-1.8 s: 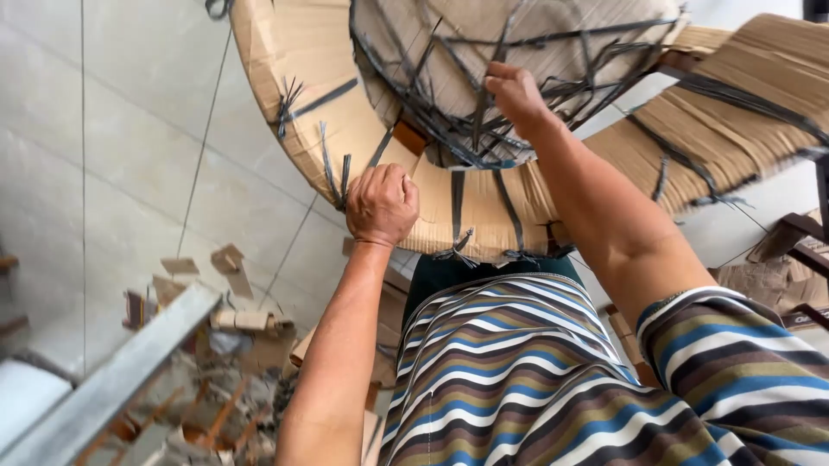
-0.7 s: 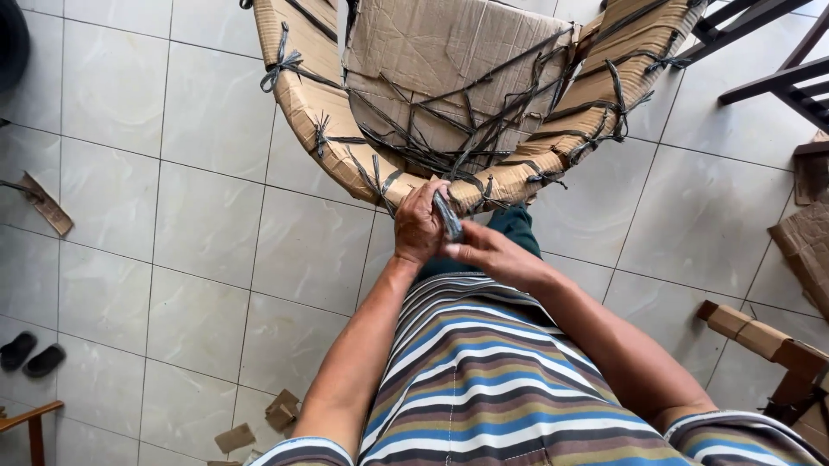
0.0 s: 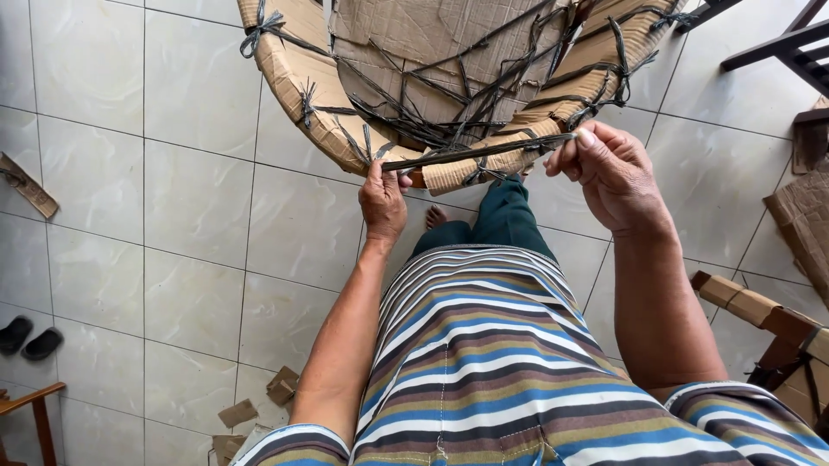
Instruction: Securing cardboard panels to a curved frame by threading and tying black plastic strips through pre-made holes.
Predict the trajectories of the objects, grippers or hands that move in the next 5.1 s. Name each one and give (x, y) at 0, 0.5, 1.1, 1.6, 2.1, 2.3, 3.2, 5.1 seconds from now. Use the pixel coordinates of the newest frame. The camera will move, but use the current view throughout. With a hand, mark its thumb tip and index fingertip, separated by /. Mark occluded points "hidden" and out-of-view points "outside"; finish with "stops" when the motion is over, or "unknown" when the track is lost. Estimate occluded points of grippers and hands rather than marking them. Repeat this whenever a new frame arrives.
black plastic strip: (477, 151) (456, 202) (476, 190) (482, 177) (424, 212) (419, 215) (428, 205) (346, 113)
left hand: (387, 162)/(400, 172) (469, 200)/(474, 195) (436, 206)/(457, 241) (305, 212)/(327, 219) (407, 200)/(430, 190) (367, 190)/(392, 201) (422, 196)/(428, 187) (324, 128)/(335, 125)
right hand: (581, 132)/(566, 156) (472, 199)/(473, 218) (526, 121)/(504, 124) (691, 79)/(667, 80) (439, 223)/(436, 237) (446, 217)/(445, 235) (427, 222)/(412, 165) (346, 96)/(351, 104)

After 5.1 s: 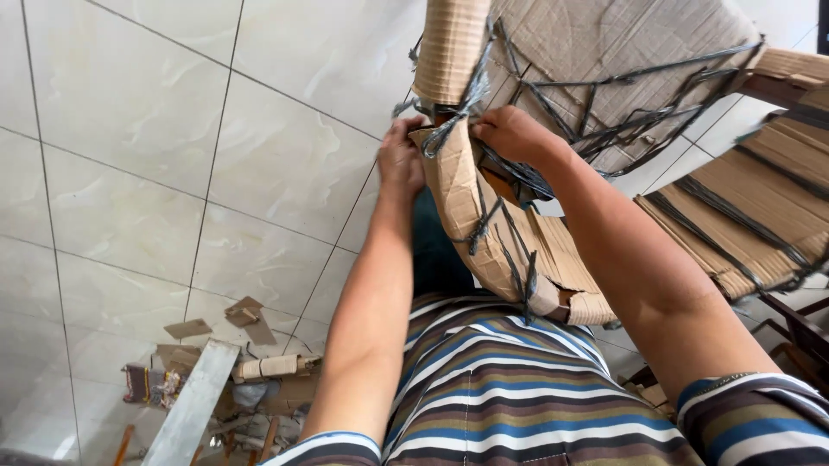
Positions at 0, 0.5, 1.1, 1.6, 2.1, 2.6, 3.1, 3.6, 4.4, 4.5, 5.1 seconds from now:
black plastic strip: (447, 126) (470, 156) (498, 159) (501, 156) (494, 157) (488, 180) (481, 166) (478, 172) (474, 175) (476, 170) (533, 192)
left hand: (398, 119)/(414, 119) (353, 167)/(371, 180) (521, 186)/(521, 201) (511, 176)/(502, 156) (479, 169)/(479, 165) (491, 190)/(493, 191) (459, 128)/(458, 144) (466, 154)/(468, 142) (468, 188)/(454, 191) (455, 184)/(440, 188) (507, 186)/(502, 195)
right hand: (472, 128)/(470, 133) (588, 160)/(576, 174) (482, 201)/(477, 179) (485, 183)/(475, 184) (516, 199)/(518, 182) (494, 190)/(499, 165) (480, 194)/(491, 173) (481, 193)/(482, 189) (479, 176)/(480, 172) (496, 163)/(495, 161) (617, 192)/(607, 199)

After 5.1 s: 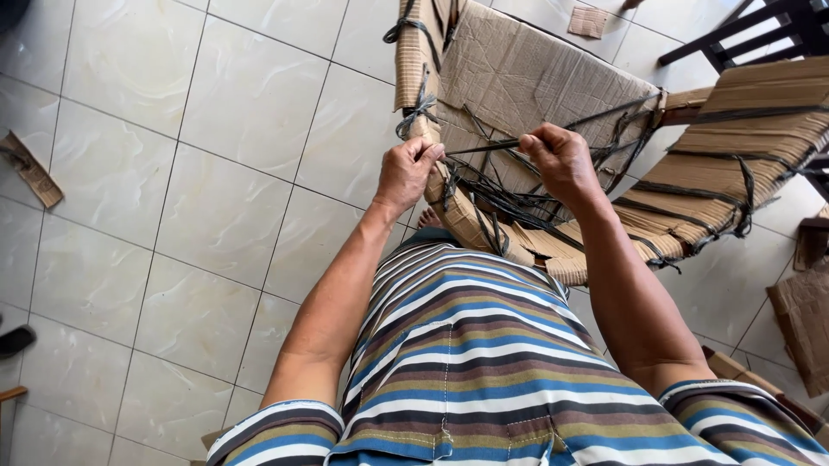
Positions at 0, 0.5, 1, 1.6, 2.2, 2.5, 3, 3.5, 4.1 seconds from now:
black plastic strip: (464, 150) (442, 137) (429, 139) (430, 138) (425, 139) (429, 146) (431, 150) (430, 154) (430, 158)
left hand: (444, 147)/(445, 158) (447, 153)/(445, 156) (440, 142)/(440, 146) (432, 156)/(421, 121) (427, 160)/(422, 121) (423, 157)/(425, 129) (430, 159)/(430, 153) (423, 161)/(422, 162) (419, 173)/(414, 172)
right hand: (520, 139)/(517, 148) (465, 111)/(456, 108) (441, 147)/(440, 147) (439, 145)/(440, 140) (434, 156)/(430, 147) (435, 156)/(434, 154) (432, 151)/(434, 156) (432, 150)/(438, 153) (440, 144)/(444, 152)

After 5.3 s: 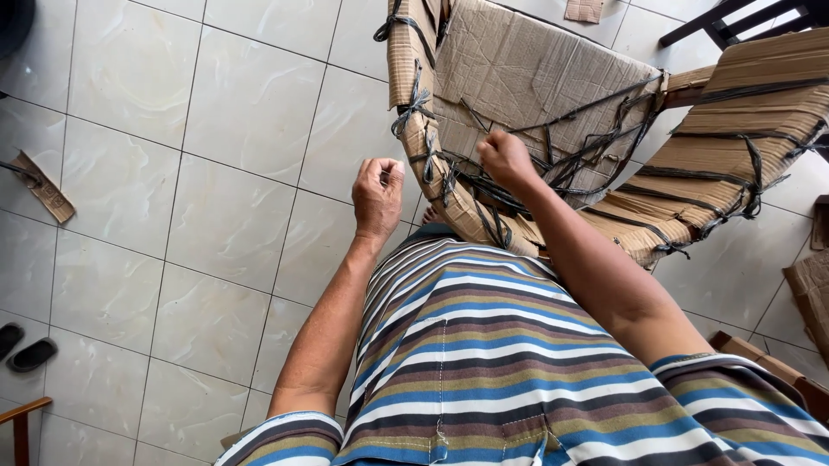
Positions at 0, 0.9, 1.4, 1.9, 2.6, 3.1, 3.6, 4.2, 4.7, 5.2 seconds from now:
black plastic strip: hidden hidden (492, 183) (524, 126) (536, 195) (584, 231) (590, 242) (552, 271) (581, 288) (616, 312)
left hand: (399, 164)/(398, 169) (474, 145)/(465, 155) (468, 137)/(460, 148) (466, 145)/(460, 154) (555, 201)/(528, 175) (478, 237)/(472, 255) (436, 233)/(437, 243) (547, 257)/(534, 277) (553, 279)/(546, 280) (568, 292)/(555, 305)
right hand: (477, 145)/(477, 154) (526, 198)/(521, 198) (493, 196)/(502, 187) (521, 128)/(523, 129) (550, 188)/(547, 187) (705, 181)/(712, 177) (757, 204)/(765, 204) (565, 277)/(557, 280) (614, 299)/(609, 303) (650, 318)/(645, 323)

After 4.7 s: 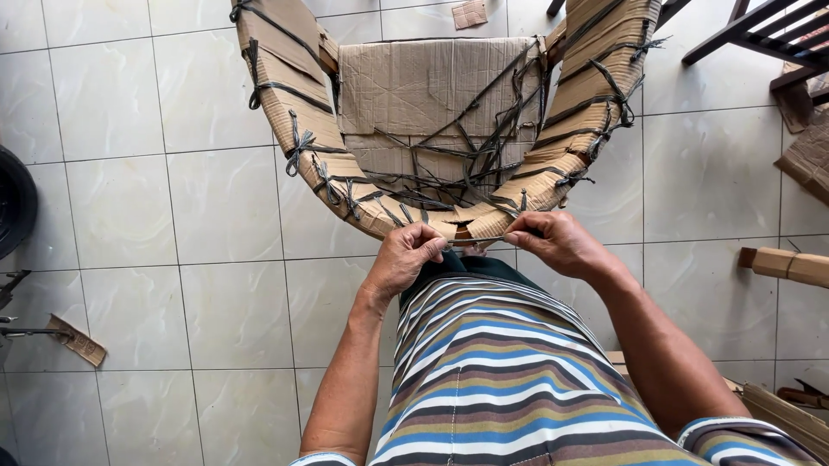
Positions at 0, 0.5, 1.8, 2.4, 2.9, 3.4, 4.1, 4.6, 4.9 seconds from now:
black plastic strip: (477, 239) (512, 248) (790, 309) (634, 190) (543, 120) (564, 81) (633, 87) (659, 51) (667, 42)
left hand: (448, 240)/(445, 244) (463, 246)/(460, 263) (422, 178)/(422, 188) (508, 122)/(511, 126) (560, 101)/(555, 120) (546, 50)/(554, 58) (631, 62)/(629, 79) (658, 69)/(666, 65) (657, 51)/(656, 71)
right hand: (509, 238)/(508, 243) (543, 242)/(543, 248) outside (625, 136)/(625, 142) (613, 150)/(610, 157) (631, 118)/(623, 129) (645, 92)/(647, 104) (666, 52)/(666, 61) outside

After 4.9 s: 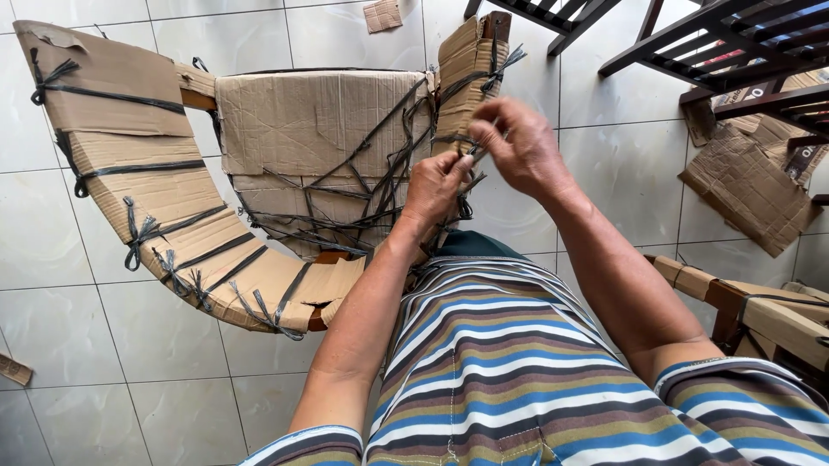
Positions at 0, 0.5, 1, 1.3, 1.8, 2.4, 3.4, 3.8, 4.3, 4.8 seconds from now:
black plastic strip: (471, 158) (467, 148) (457, 152) (458, 150) (461, 165) (462, 169) (463, 180) stops
left hand: (471, 158)/(474, 174) (462, 146)/(464, 163) (453, 138)/(455, 155) (453, 136)/(450, 139) (464, 174)/(461, 170) (434, 172)/(431, 180) (425, 170)/(424, 180) (398, 176)/(402, 186) (446, 175)/(444, 185) (439, 188)/(440, 177)
right hand: (475, 129)/(479, 118) (467, 158)/(469, 140) (454, 168)/(455, 155) (458, 168)/(461, 173) (466, 166)/(461, 167) (505, 173)/(503, 181) (498, 189)/(498, 200) (495, 189)/(495, 202) stops

